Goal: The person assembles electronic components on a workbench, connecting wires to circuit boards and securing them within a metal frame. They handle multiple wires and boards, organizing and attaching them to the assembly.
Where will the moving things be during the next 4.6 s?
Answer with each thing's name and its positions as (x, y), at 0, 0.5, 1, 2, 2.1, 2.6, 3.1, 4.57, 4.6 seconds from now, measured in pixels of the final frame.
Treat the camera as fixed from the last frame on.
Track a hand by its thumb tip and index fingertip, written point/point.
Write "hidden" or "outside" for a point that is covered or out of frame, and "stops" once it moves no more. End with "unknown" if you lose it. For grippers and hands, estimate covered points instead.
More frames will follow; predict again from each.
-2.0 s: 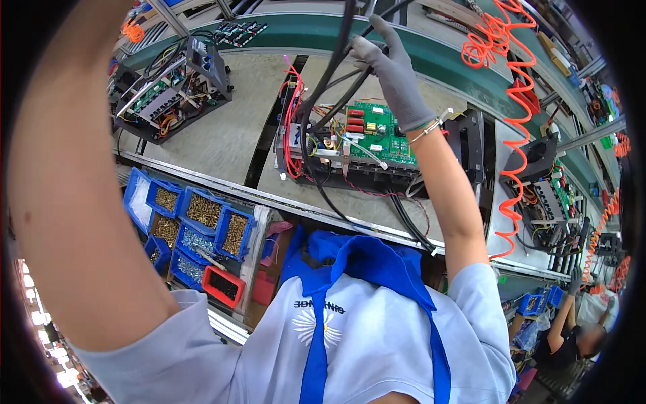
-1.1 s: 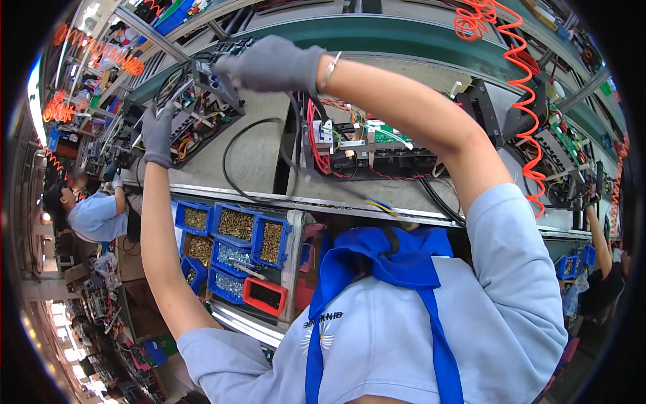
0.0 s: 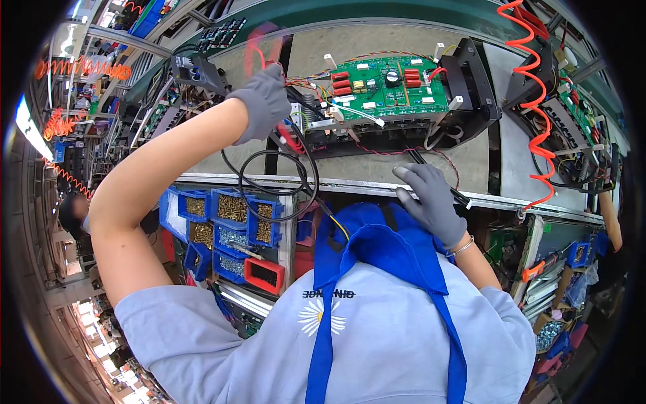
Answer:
pair of red wires: (286, 134) (258, 124) (307, 177) (321, 205) (315, 215) (303, 181) stops
twisted red-black wire: (414, 151) (414, 151) (414, 151) (414, 151) (414, 151) (414, 151) (429, 164) (363, 174) (362, 173)
left hand: (260, 117)/(258, 112) (235, 95)/(233, 87) (370, 222)/(370, 206) (305, 154)/(302, 158) (297, 157)/(294, 164) (387, 170)/(382, 150) (410, 173)/(408, 166) (349, 136)/(349, 139) (349, 136)/(349, 139)
right hand: (402, 193)/(398, 170) (356, 188)/(345, 166) (338, 143)/(312, 162) (326, 161)/(318, 154) (347, 191)/(340, 189) (438, 170)/(442, 163) (438, 166)/(434, 171) (366, 126)/(361, 132) (366, 126)/(362, 132)

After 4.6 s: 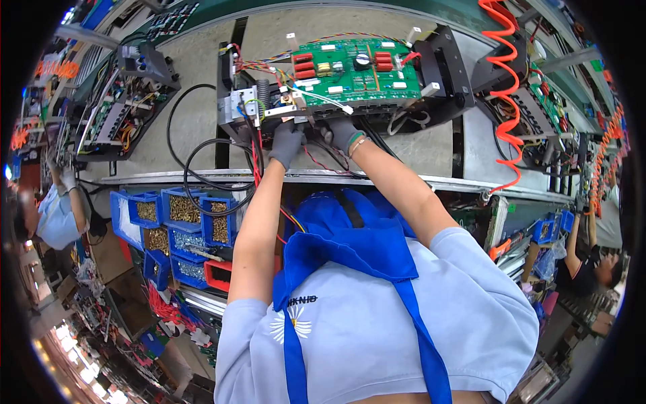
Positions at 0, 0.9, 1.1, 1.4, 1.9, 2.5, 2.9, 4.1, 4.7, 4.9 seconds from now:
twisted red-black wire: (318, 164) (373, 141) (409, 150) (429, 139) (398, 161) (385, 131) (383, 131) (372, 133) stops
flat black cable with white connector: (382, 144) (382, 144) (382, 144) (382, 144) (382, 144) (382, 144) (382, 144) (384, 154) (371, 150) (367, 147)
left hand: (301, 125)/(301, 128) (299, 150)/(290, 135) (320, 163)/(315, 148) (413, 147)/(412, 124) (374, 121)/(376, 115) (357, 153)/(362, 151) (371, 153)/(374, 157) (423, 162)/(435, 170) (418, 161)/(433, 169) (418, 162)/(433, 170)
right hand: (318, 114)/(314, 120) (411, 162)/(406, 164) (475, 183)/(474, 180) (424, 152)/(437, 109) (390, 128)/(385, 127) (407, 71)/(419, 73) (408, 70)/(422, 70) (406, 72)/(418, 74) stops

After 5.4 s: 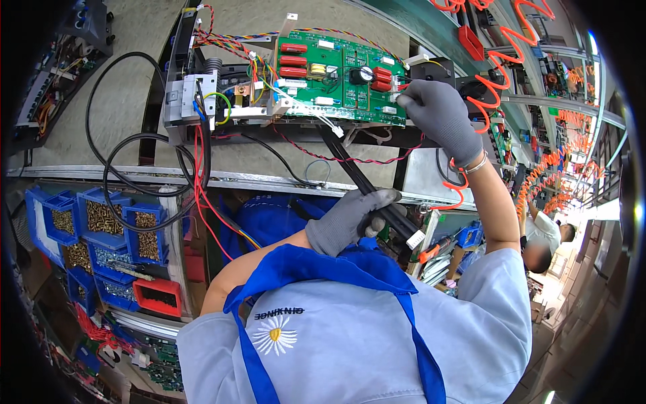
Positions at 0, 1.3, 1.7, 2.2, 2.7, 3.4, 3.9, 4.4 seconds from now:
twisted red-black wire: (356, 160) (351, 144) (362, 136) stops
flat black cable with white connector: (365, 185) (328, 200) (330, 187) (374, 155) (331, 97) (333, 113) (337, 91) (339, 102)
multicolored twisted wire bundle: (230, 44) (230, 44) (230, 44) (244, 45) (242, 39) (253, 29) (252, 51) (254, 40)
left hand: (389, 193)/(397, 202) (357, 225)/(354, 235) (345, 205)/(350, 169) (275, 53)/(285, 25) (263, 43)/(260, 25) (285, 26)/(274, 31) (276, 67)/(275, 48) (251, 83)/(255, 77)
right hand: (403, 98)/(409, 100) (394, 101)/(397, 92) (290, 192)/(288, 153) (372, 156)/(344, 138) (304, 59)/(314, 26) (314, 51)/(314, 40) (312, 63)/(306, 60) (322, 69)/(325, 69)

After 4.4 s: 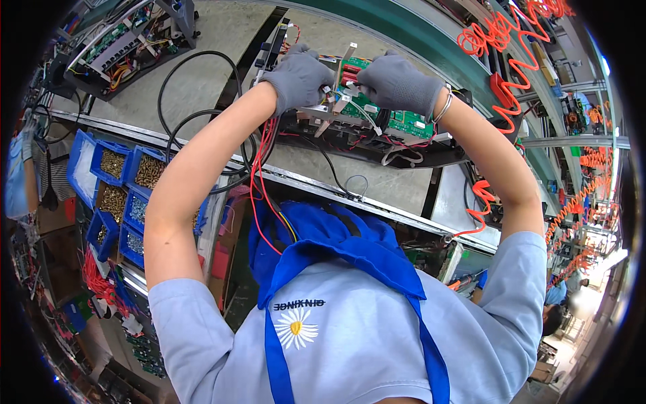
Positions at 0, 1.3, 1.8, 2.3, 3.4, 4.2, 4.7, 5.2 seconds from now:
yellow-green ground wire: hidden hidden (323, 89) (331, 86) (357, 62) (385, 73) (348, 134) (342, 135)
white wire with connector: (361, 111) (361, 111) (361, 111) (361, 111) (361, 111) (361, 111) (365, 112) (342, 54)
multicolored twisted wire bundle: (323, 63) (309, 56) (310, 64) (331, 60) (356, 66) (350, 59) (354, 61) (345, 59)
left hand: (318, 91)/(322, 88) (309, 89)/(308, 82) (321, 74)/(319, 63) (319, 62)/(324, 53) (324, 83)/(335, 66) (323, 90)/(330, 76) (322, 97)/(335, 87) (309, 67)/(299, 60)
right hand: (372, 89)/(374, 90) (367, 96)/(368, 94) (365, 96)/(365, 95) (353, 90)/(357, 83) (376, 58)/(364, 66) (406, 73)/(388, 82) (361, 173)/(360, 186) (352, 174)/(349, 184)

